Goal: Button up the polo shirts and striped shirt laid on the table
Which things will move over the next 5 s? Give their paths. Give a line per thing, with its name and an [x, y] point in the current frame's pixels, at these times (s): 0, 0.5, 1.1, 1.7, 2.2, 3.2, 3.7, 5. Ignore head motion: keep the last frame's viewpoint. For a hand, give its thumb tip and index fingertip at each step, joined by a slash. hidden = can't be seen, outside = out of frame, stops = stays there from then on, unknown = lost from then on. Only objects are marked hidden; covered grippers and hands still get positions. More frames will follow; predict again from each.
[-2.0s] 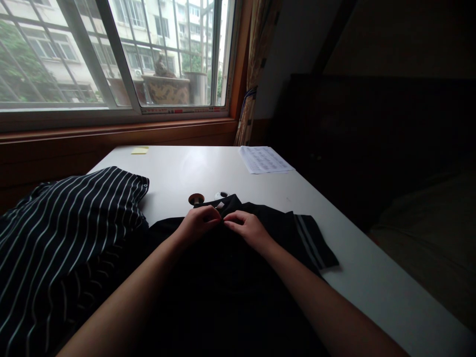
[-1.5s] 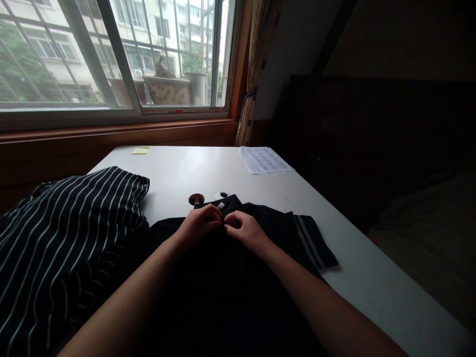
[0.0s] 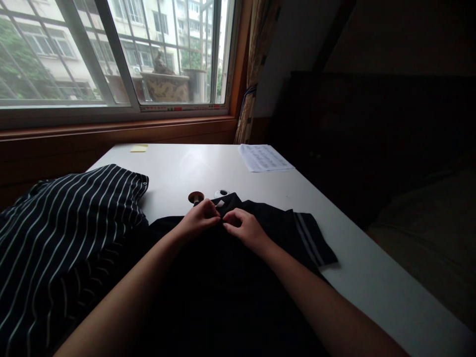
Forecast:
right hand: [225, 225]/[224, 222] [226, 227]/[223, 222] [226, 226]/[224, 223] [226, 227]/[224, 223] [227, 226]/[225, 224] [231, 216]/[226, 215] stops

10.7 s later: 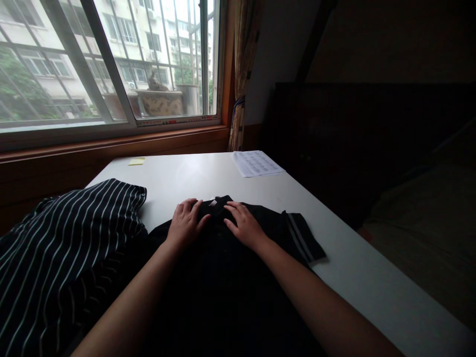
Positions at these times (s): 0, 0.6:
left hand: [207, 215]/[204, 202] [206, 218]/[204, 213]

